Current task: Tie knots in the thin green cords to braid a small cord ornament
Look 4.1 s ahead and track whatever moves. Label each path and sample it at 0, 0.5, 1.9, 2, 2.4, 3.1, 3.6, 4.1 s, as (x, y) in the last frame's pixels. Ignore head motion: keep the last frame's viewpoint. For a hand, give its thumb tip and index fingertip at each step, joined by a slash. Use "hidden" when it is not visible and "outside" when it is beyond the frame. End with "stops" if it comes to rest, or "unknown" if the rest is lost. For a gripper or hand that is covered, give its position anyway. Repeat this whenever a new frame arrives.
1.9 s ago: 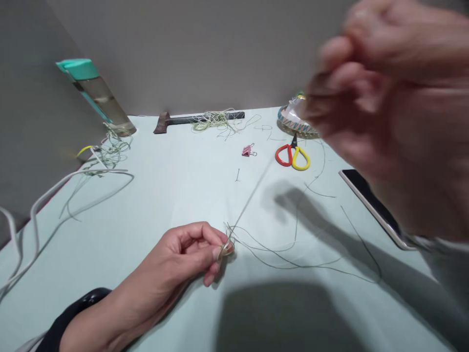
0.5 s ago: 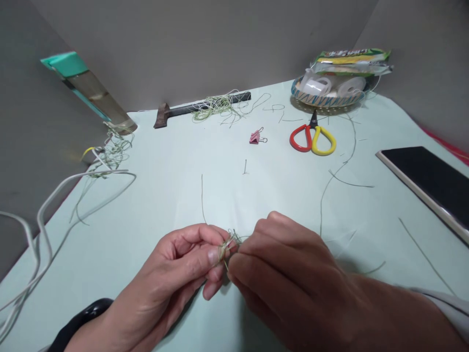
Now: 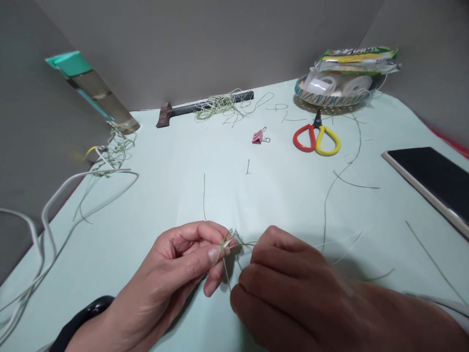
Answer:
green and white braided cord ornament: (224, 248) (233, 264) (238, 267) (239, 266) (239, 271) (228, 251) (227, 247) (230, 254)
left hand: (236, 247)/(231, 260) (243, 263)/(240, 278) (242, 258)/(240, 278) (242, 256)/(242, 280) (239, 260)/(242, 284) (228, 242)/(230, 263) (228, 241)/(229, 259) (233, 242)/(234, 266)
right hand: (252, 290)/(262, 335) (251, 241)/(235, 254) (260, 246)/(246, 249) (258, 247)/(247, 250) (252, 234)/(262, 245) (253, 261)/(272, 284) (272, 292)/(240, 308) (242, 321)/(239, 342)

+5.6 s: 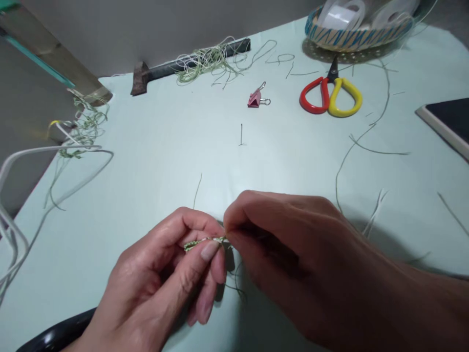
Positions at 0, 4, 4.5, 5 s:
green and white braided cord ornament: (207, 242) (199, 251) (196, 252) (192, 242)
right hand: (234, 246)/(250, 272) (239, 243)/(231, 266) (242, 243)/(245, 271) (245, 217)/(264, 248)

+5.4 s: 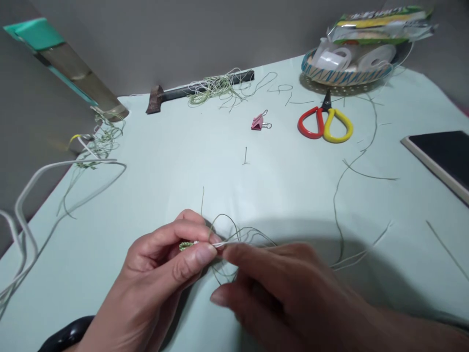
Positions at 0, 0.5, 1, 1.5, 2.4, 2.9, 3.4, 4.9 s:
green and white braided cord ornament: (195, 244) (196, 244) (207, 234) (205, 234) (196, 240) (215, 236) (211, 237) (216, 240)
left hand: (217, 245)/(212, 258) (223, 239)/(218, 253) (214, 235)/(207, 242) (214, 235)/(207, 240) (220, 243)/(201, 228) (224, 247)/(207, 239) (220, 245)/(218, 244) unknown
right hand: (206, 270)/(207, 285) (228, 275)/(227, 305) (264, 241)/(271, 262) (215, 269)/(219, 306) (233, 267)/(237, 298) (237, 241)/(228, 266) (241, 241)/(229, 265) (242, 252)/(244, 270)

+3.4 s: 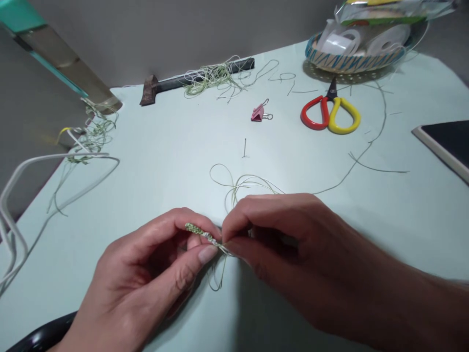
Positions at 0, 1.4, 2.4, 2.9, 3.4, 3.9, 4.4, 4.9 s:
green and white braided cord ornament: (207, 236) (212, 239) (218, 254) (226, 237) (227, 240) (219, 232) (200, 224) (196, 218)
right hand: (239, 239)/(226, 266) (241, 251)/(242, 271) (232, 260)/(237, 266) (230, 243)/(243, 258) (232, 247)/(250, 259) (238, 214)/(230, 206) (216, 268)/(234, 291) (232, 256)/(231, 273)

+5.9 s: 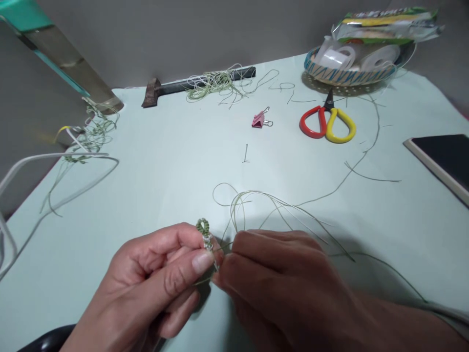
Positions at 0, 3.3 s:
right hand: (224, 285)/(229, 323) (242, 254)/(245, 282)

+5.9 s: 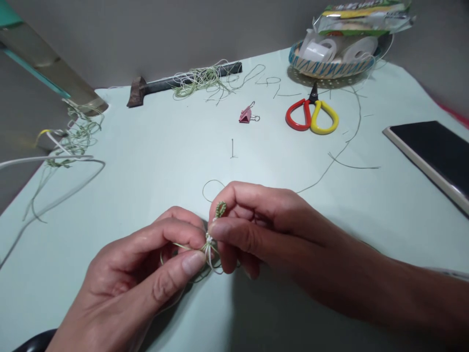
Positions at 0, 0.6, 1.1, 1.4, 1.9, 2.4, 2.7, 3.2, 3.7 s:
green and white braided cord ornament: (214, 227) (214, 229) (192, 243) (206, 241) (208, 249) (209, 246) (212, 254) (215, 242) (214, 241)
left hand: (189, 256)/(198, 263) (193, 247)/(204, 253) (192, 252)/(194, 257) (201, 225)/(216, 226) (199, 255)/(206, 277) (199, 251)/(210, 278) (202, 248)/(206, 269) unknown
right hand: (211, 237)/(223, 250) (200, 247)/(235, 256) (196, 267)/(211, 260) (199, 256)/(201, 263) (202, 256)/(191, 268) (210, 241)/(194, 260) (189, 274)/(198, 268) (214, 251)/(213, 248) (211, 259)/(214, 244)

